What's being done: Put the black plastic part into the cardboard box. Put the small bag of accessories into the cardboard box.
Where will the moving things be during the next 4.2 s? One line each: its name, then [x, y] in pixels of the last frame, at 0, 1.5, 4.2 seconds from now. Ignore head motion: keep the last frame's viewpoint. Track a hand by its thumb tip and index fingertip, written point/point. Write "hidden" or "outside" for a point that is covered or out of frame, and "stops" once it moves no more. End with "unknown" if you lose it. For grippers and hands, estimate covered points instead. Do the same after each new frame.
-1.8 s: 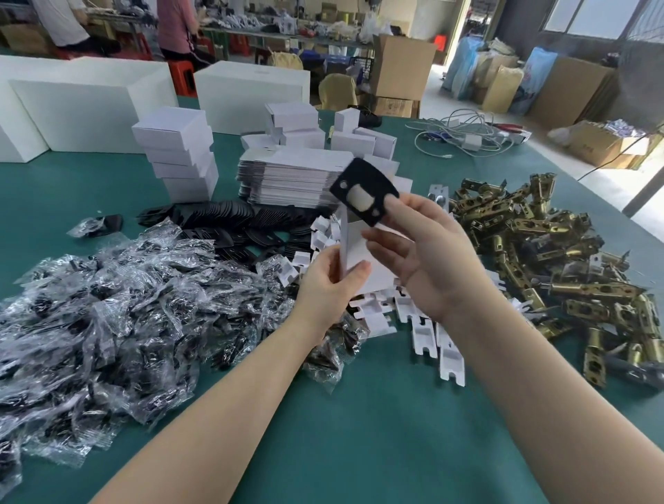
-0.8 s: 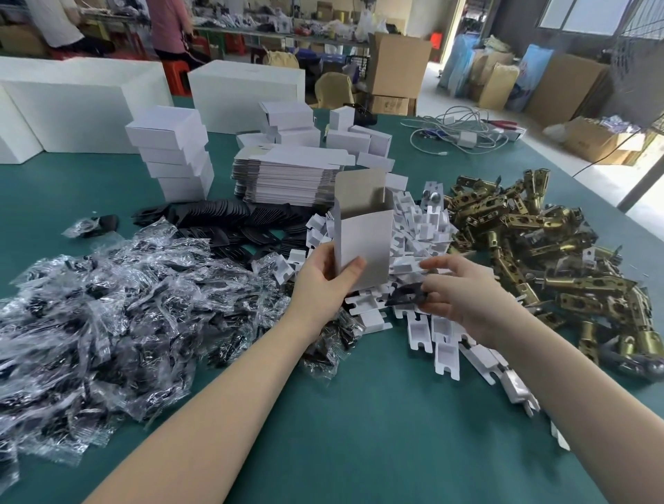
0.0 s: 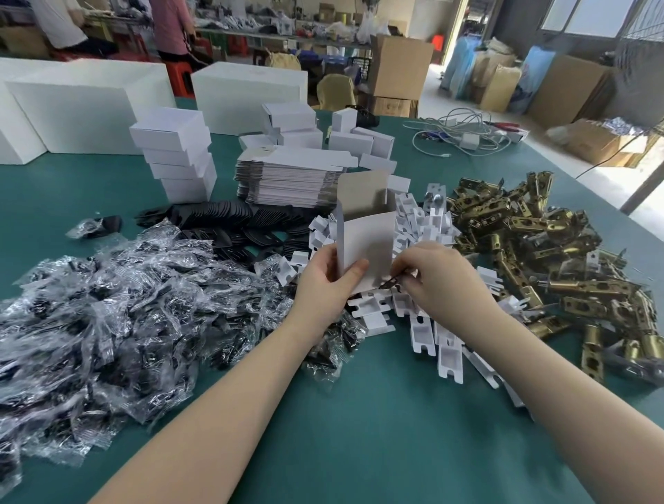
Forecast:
black plastic plate: [390, 282] [375, 206] hidden
left hand: [364, 258]/[355, 247] [372, 269]/[363, 252] [364, 265]/[353, 250]
right hand: [407, 272]/[390, 271] [379, 210]/[369, 203] [289, 157]/[292, 161]

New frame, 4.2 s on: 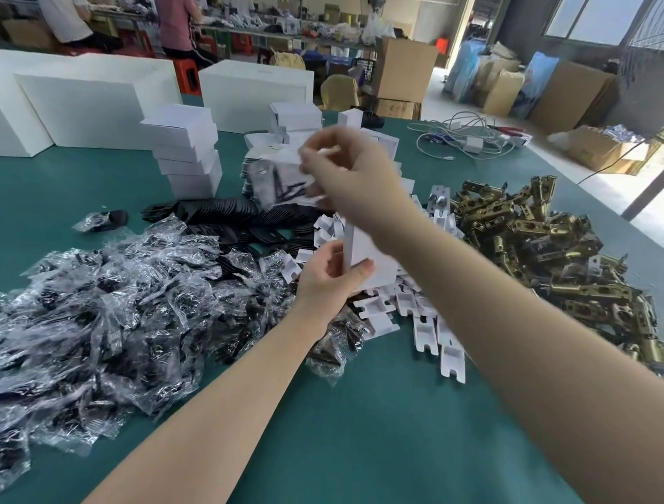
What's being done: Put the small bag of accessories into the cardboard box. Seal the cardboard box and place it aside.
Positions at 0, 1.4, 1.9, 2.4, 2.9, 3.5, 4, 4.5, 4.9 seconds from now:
white cardboard box: [369, 253] [375, 246] [374, 238] [374, 241] [365, 249] [364, 255] stops
left hand: [370, 264]/[359, 249] [374, 264]/[364, 247] [365, 246]/[368, 225] [363, 243]/[359, 208] [358, 227]/[365, 199] [347, 218]/[337, 186] [355, 238]/[364, 220] [351, 235]/[359, 218] [350, 222]/[354, 212]
right hand: [301, 156]/[303, 160] [396, 199]/[390, 193] [395, 216]/[406, 197] [395, 220]/[405, 196] [396, 214]/[376, 217] [385, 216]/[401, 183] [374, 234]/[388, 229] [371, 235]/[375, 220] [379, 219]/[382, 210]

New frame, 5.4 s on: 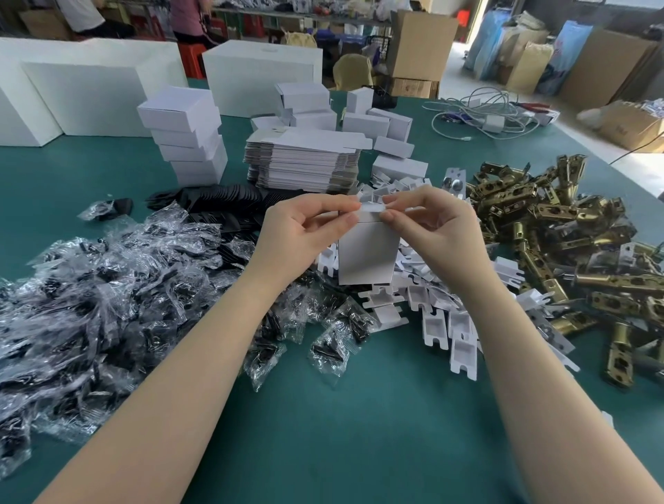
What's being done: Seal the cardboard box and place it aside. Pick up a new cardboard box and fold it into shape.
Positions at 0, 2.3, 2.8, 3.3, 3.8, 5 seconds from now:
white cardboard box: [368, 246] [184, 89] [192, 86] [195, 85] [179, 84] [179, 84]
white cardboard box blank: [311, 138] [311, 138] [311, 138] [311, 138] [323, 137] [368, 210]
left hand: [351, 217]/[356, 204] [165, 82]/[164, 95] [180, 81]/[175, 104] [172, 73]/[180, 95] [295, 148]/[304, 114] [361, 235]/[356, 216]
right hand: [381, 217]/[388, 215] [359, 242]/[356, 237] [353, 251]/[348, 246] [355, 249]/[350, 246] [342, 267]/[334, 250] [437, 246]/[433, 223]

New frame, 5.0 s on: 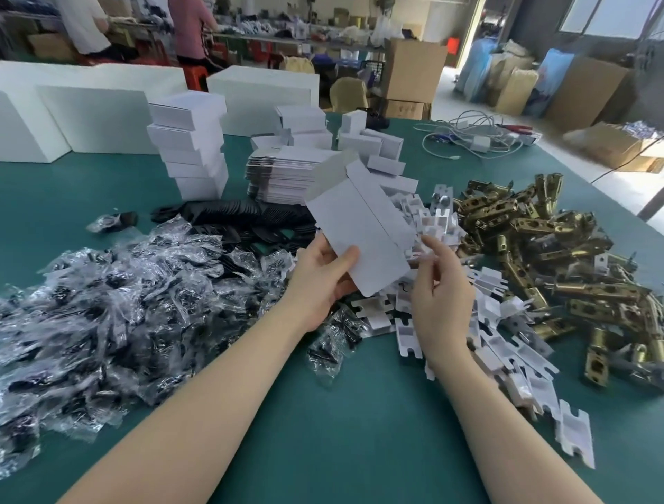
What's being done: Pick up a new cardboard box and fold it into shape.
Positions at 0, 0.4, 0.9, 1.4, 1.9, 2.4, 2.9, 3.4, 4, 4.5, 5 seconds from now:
white cardboard box blank: [360, 223] [369, 229] [370, 212] [374, 234] [379, 230] [390, 222] [412, 229] [408, 225] [404, 228] [360, 231] [337, 228]
left hand: [355, 246]/[350, 229] [360, 255]/[363, 222] [342, 220]/[387, 233] [376, 276]/[378, 246] [371, 258]/[368, 232] [378, 260]/[391, 227] [393, 272]/[404, 220] [366, 269]/[374, 209] [382, 215]/[415, 250] [330, 236]/[347, 225] [309, 216]/[344, 221]
right hand: [425, 257]/[421, 236] [388, 275]/[383, 265] [365, 272]/[376, 240] [379, 276]/[396, 246] [380, 276]/[403, 244] [401, 272]/[414, 234] [430, 277]/[441, 230] [422, 272]/[441, 224] [420, 289]/[433, 227] [374, 236]/[364, 238] [358, 228]/[369, 211]

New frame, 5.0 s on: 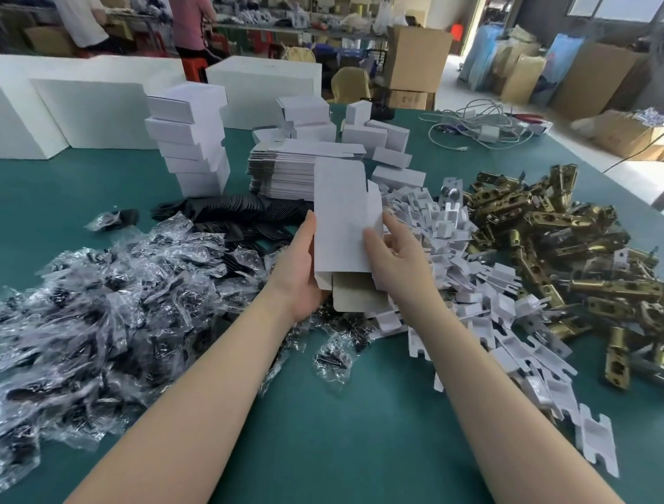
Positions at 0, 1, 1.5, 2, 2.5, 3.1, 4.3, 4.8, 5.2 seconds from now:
white cardboard box blank: [345, 225] [372, 233] [367, 246] [390, 236] [375, 228] [386, 215] [367, 228] stops
left hand: [315, 213]/[351, 216] [354, 222]/[362, 223] [336, 211]/[327, 246] [396, 250]/[366, 192] [351, 229]/[356, 189] [355, 212]/[369, 194] [353, 236]/[359, 221] [354, 240]/[356, 227] [356, 226]/[366, 227]
right hand: [366, 225]/[377, 207] [398, 212]/[398, 247] [399, 217]/[400, 247] [427, 211]/[417, 243] [388, 217]/[391, 196] [418, 211]/[397, 192] [411, 237]/[401, 225] [367, 264]/[375, 248] [369, 250]/[379, 244]

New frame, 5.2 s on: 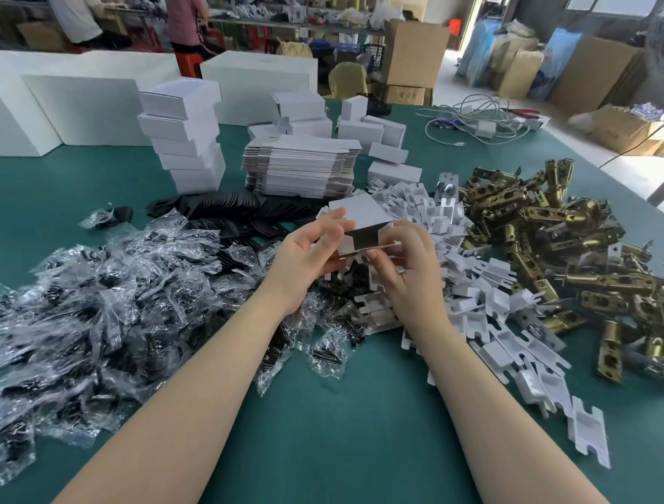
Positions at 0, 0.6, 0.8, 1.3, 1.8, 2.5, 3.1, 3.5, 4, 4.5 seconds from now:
left hand: [349, 222]/[360, 223] [357, 254]/[343, 228] [353, 249]/[344, 219] [355, 242]/[351, 205] [354, 235]/[364, 230] [355, 248]/[359, 218] [355, 262]/[351, 215] [353, 257]/[348, 212] [355, 260]/[347, 215] [358, 263]/[350, 215]
right hand: [363, 246]/[374, 240] [370, 241]/[379, 231] [372, 241]/[373, 232] [384, 233]/[398, 223] [384, 235]/[383, 244] [376, 246]/[383, 222] [384, 248]/[388, 212] [383, 247]/[393, 210] stops

